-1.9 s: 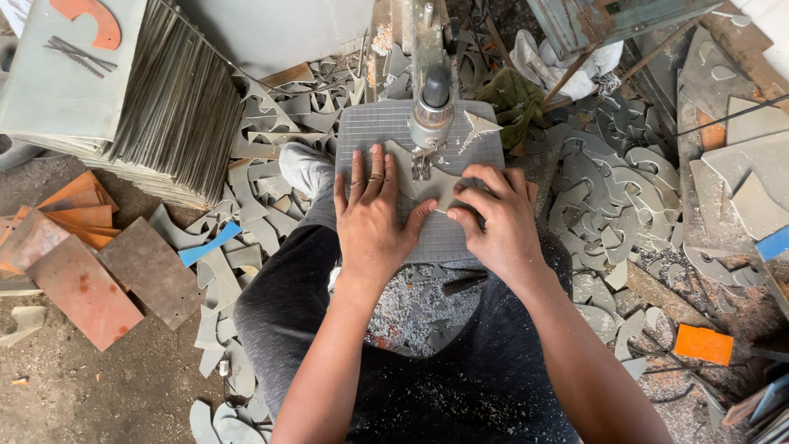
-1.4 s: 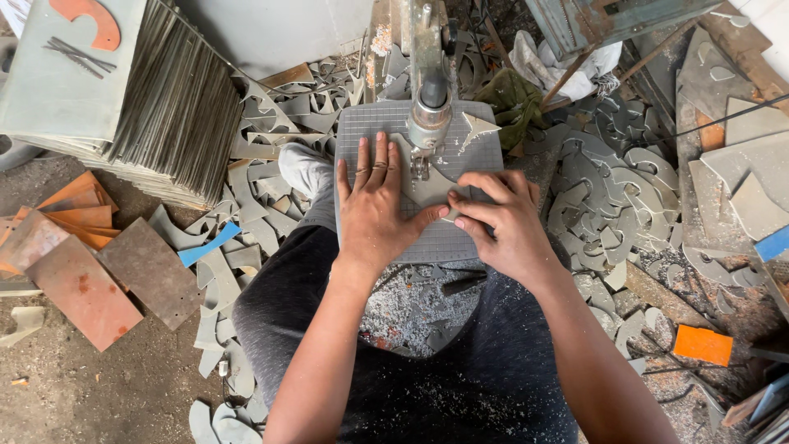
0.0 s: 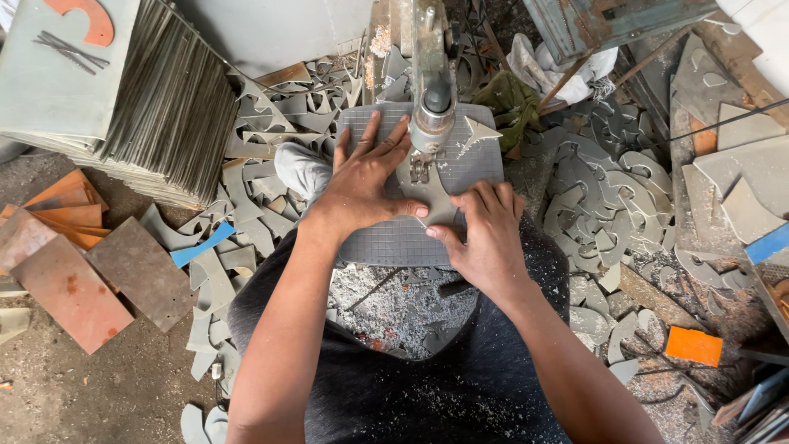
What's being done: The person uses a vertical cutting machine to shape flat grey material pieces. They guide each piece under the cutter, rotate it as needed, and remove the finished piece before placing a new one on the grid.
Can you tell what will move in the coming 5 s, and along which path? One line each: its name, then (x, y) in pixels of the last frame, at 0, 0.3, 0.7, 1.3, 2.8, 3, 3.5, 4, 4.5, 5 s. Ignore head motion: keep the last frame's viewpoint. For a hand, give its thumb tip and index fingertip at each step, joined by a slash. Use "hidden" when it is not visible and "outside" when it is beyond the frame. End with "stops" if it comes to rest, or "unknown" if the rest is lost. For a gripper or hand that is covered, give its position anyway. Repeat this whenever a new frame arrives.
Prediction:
left hand: (423, 226)/(409, 137) (426, 217)/(400, 143) (427, 210)/(398, 169) (422, 207)/(403, 177) (420, 215)/(408, 159) (418, 204)/(403, 179) (425, 220)/(406, 182) (419, 217)/(405, 181) (414, 211)/(404, 173) (412, 207)/(404, 169)
right hand: (427, 235)/(453, 206) (426, 234)/(455, 207) (423, 234)/(455, 206) (441, 232)/(454, 205) (415, 226)/(445, 170) (413, 225)/(441, 170) (455, 205)/(442, 173) (464, 206)/(443, 169) stops

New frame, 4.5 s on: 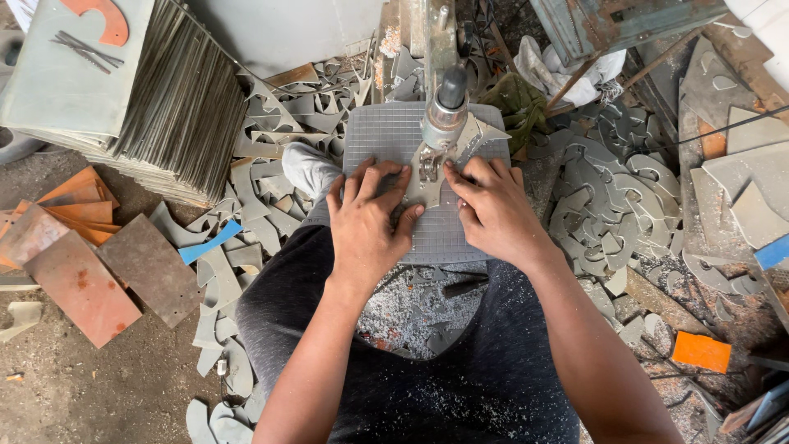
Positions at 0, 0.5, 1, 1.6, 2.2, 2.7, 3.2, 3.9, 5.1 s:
curved grey flat piece: (427, 184) (426, 176) (427, 171) (428, 166) (434, 160) (442, 154) (451, 149) (467, 139) hidden
left hand: (417, 211)/(407, 174) (415, 207)/(408, 169) (416, 203)/(409, 165) (415, 199)/(412, 160) (412, 198)/(412, 158) (412, 194)/(413, 154) (410, 189)/(414, 151) (412, 168)/(416, 139) (434, 267)/(432, 239)
right hand: (465, 205)/(446, 169) (465, 204)/(447, 167) (465, 205)/(447, 166) (466, 203)/(448, 164) (465, 202)/(450, 166) (464, 201)/(450, 166) (464, 200)/(452, 165) (463, 193)/(458, 158) (439, 279)/(438, 237)

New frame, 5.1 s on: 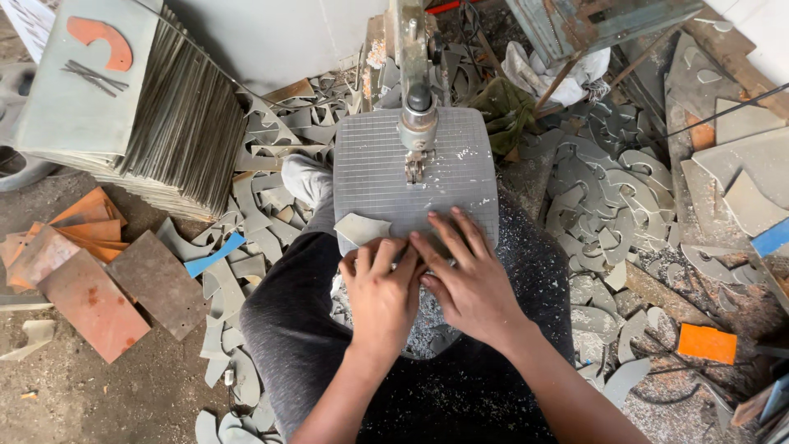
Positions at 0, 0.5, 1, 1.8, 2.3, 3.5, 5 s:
small grey cut piece: (361, 228) (424, 223) hidden hidden hidden hidden hidden
rounded grey flat piece: hidden hidden hidden (581, 305) (434, 238) (429, 214) (424, 213)
left hand: (419, 267)/(415, 241) (454, 289)/(461, 259) (420, 222)/(413, 219) (414, 232)/(409, 242) (423, 240)/(400, 211) (431, 231)/(401, 197) (436, 228)/(395, 190)
right hand: (425, 278)/(421, 238) (486, 269)/(480, 240) (553, 313)/(563, 303) (598, 314)/(595, 316) (459, 233)/(469, 220) (461, 236)/(454, 211) (452, 237)/(448, 209)

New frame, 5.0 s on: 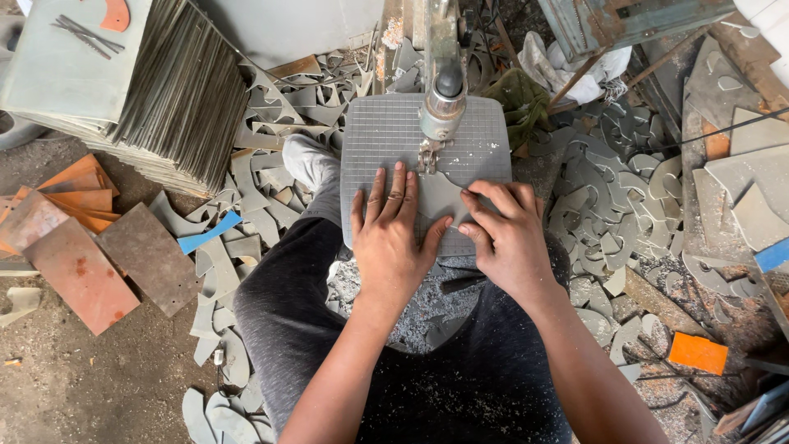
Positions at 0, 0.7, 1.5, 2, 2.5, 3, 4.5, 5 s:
left hand: (448, 218)/(408, 175) (445, 214)/(407, 169) (440, 210)/(407, 163) (434, 208)/(409, 157) (427, 205)/(410, 151) (426, 203)/(411, 148) (433, 199)/(403, 139) (432, 199)/(407, 136)
right hand: (463, 229)/(461, 199) (461, 227)/(461, 199) (457, 224)/(461, 195) (451, 224)/(459, 195) (440, 224)/(454, 208) (437, 220)/(451, 206) (448, 232)/(448, 197) (437, 229)/(454, 185)

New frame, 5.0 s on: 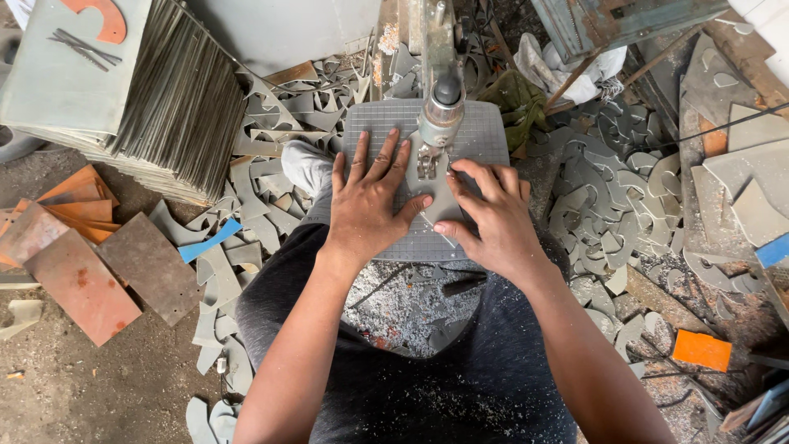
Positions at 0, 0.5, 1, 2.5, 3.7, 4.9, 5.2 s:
rounded grey flat piece: (435, 194) (436, 194) (434, 192) (423, 188) (425, 176) (438, 164) (439, 162)
left hand: (431, 202)/(406, 140) (429, 200)/(409, 138) (423, 199)/(411, 138) (420, 230)/(410, 162) (414, 214)/(405, 165) (398, 191)/(399, 159) (397, 186)/(398, 156)
right hand: (437, 232)/(453, 188) (432, 231)/(452, 187) (425, 228)/(450, 183) (458, 206)/(443, 185) stops

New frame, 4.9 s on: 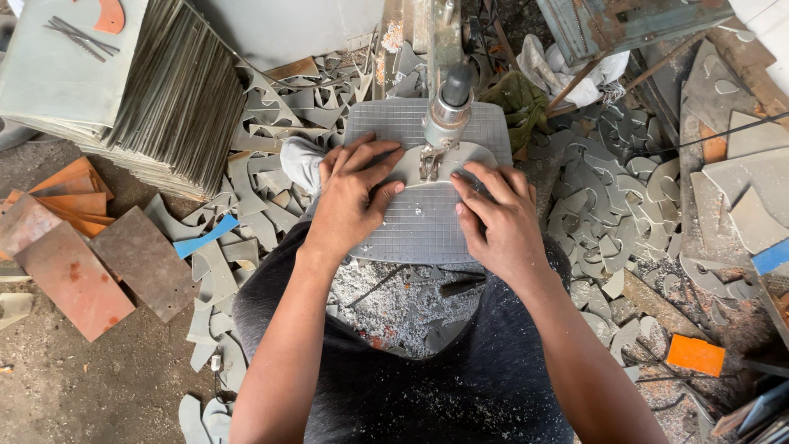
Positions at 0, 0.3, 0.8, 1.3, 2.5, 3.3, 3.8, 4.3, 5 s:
grey arc-shaped cutout: hidden hidden hidden hidden hidden (385, 162) (389, 174) (365, 180) (450, 274)
grey elongated cutout: hidden hidden hidden hidden hidden hidden hidden (397, 187) (501, 309)
left hand: (401, 190)/(402, 157) (400, 185)/(402, 155) (402, 172)/(403, 143) (403, 154)/(403, 125) (421, 175)/(425, 149) (400, 191)/(343, 166) (389, 205)/(367, 186) (373, 212)/(364, 212) (459, 329)/(460, 306)
right hand: (462, 207)/(452, 182) (463, 210)/(455, 184) (461, 213)/(453, 187) (459, 202)/(457, 180) (452, 239)/(458, 220) (419, 181)/(426, 148) (396, 190)/(395, 177) (410, 197)/(406, 182) (503, 339)/(498, 320)

